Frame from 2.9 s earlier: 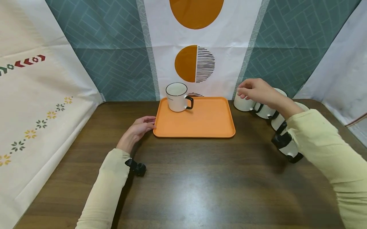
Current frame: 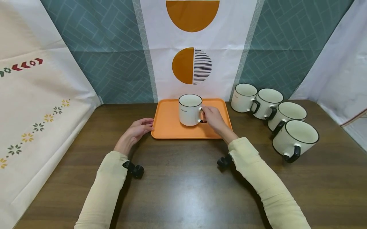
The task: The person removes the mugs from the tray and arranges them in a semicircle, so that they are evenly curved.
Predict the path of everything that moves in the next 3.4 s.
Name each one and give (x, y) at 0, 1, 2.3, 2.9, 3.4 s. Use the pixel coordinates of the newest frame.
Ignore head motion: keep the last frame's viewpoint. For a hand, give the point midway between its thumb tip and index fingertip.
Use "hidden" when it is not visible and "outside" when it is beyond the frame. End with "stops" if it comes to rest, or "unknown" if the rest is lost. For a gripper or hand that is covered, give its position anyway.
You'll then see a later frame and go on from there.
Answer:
white mug with black handle: (190, 110) (217, 111) (265, 148) (268, 149) hidden
right hand: (201, 110) (231, 117) (280, 163) (284, 165) unknown

